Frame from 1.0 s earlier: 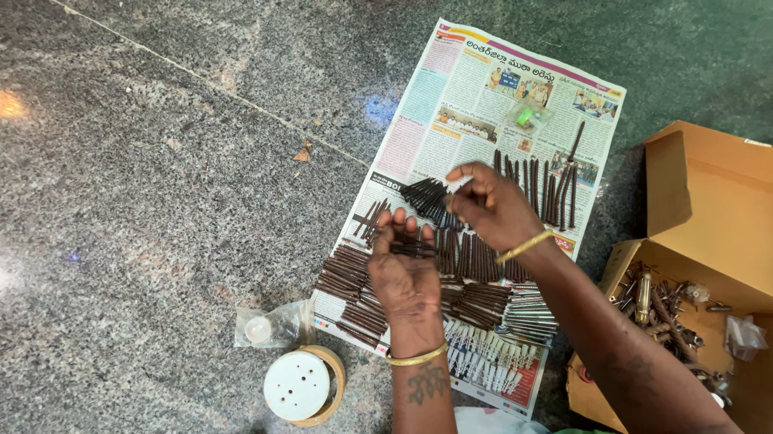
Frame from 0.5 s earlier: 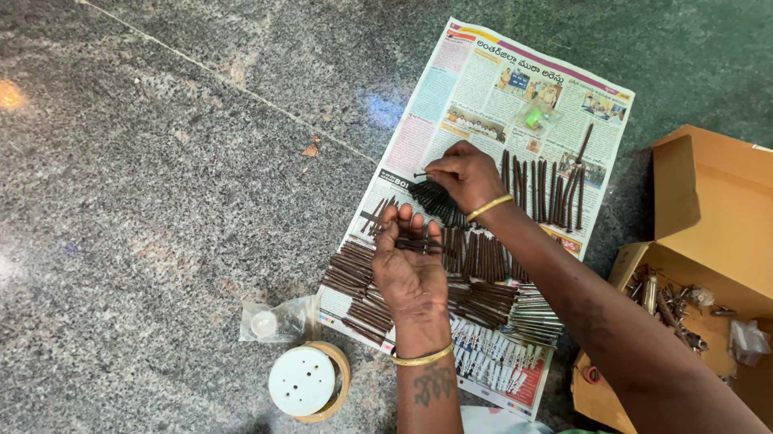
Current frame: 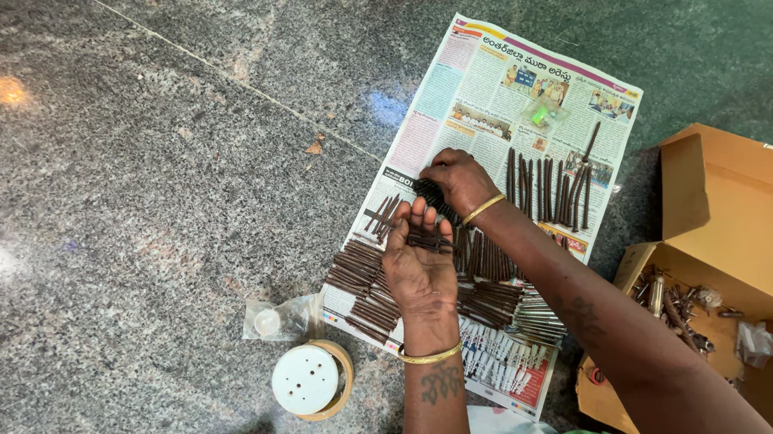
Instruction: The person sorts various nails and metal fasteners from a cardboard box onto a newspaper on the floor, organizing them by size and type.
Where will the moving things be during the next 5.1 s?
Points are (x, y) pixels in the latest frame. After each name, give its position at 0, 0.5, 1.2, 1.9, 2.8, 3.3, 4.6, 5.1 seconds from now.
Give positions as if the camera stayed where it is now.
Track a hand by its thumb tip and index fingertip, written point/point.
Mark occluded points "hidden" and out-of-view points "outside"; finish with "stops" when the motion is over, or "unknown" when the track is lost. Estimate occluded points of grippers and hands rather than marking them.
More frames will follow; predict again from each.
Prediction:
handful of dark nails: (426, 240) (431, 240) (431, 248) (430, 244) (448, 242) (446, 246) (483, 248) (495, 244)
black screw: hidden (429, 224) (448, 182) (419, 177) hidden hidden hidden hidden
black screw: hidden hidden hidden hidden hidden (466, 175) (421, 179) (420, 185)
left hand: (398, 221)/(406, 204) (399, 219)/(412, 199) (405, 230)/(412, 218) (402, 223)/(413, 212) (427, 221)/(442, 201) (419, 224)/(431, 213) (458, 218)/(476, 210) (477, 214)/(494, 210)
right hand: (439, 183)/(422, 174) (444, 225)/(442, 217) (459, 191)/(453, 181) (433, 179)/(418, 171) (462, 244)/(459, 234) (473, 186)/(469, 180) (433, 177)/(417, 174) (431, 183)/(416, 181)

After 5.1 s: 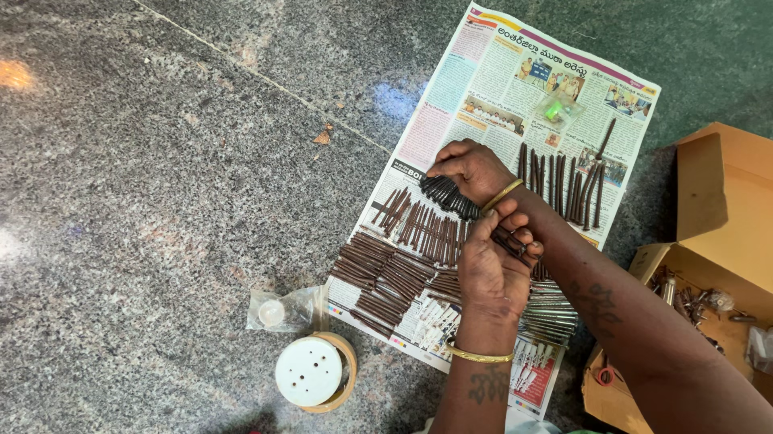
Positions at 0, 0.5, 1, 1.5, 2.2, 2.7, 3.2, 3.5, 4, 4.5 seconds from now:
handful of dark nails: (508, 240) (510, 241) (507, 240) hidden hidden hidden hidden (499, 245) (453, 228) (488, 250)
left hand: (491, 209)/(509, 206) (490, 210)/(511, 206) (487, 208)/(508, 204) (604, 256)/(624, 270) (602, 256)/(622, 269) (586, 240)/(608, 251) (581, 236)/(605, 244) (492, 205)/(511, 204) (422, 208)/(443, 185) (463, 221)/(483, 213)
right hand: (442, 177)/(427, 174) (444, 192)/(424, 180) (436, 190)/(413, 184) (479, 176)/(453, 161) (461, 183)/(443, 166) (439, 197)/(424, 188) (440, 191)/(418, 176) (435, 180)/(424, 171) (472, 238)/(464, 222) (507, 251)/(502, 242)

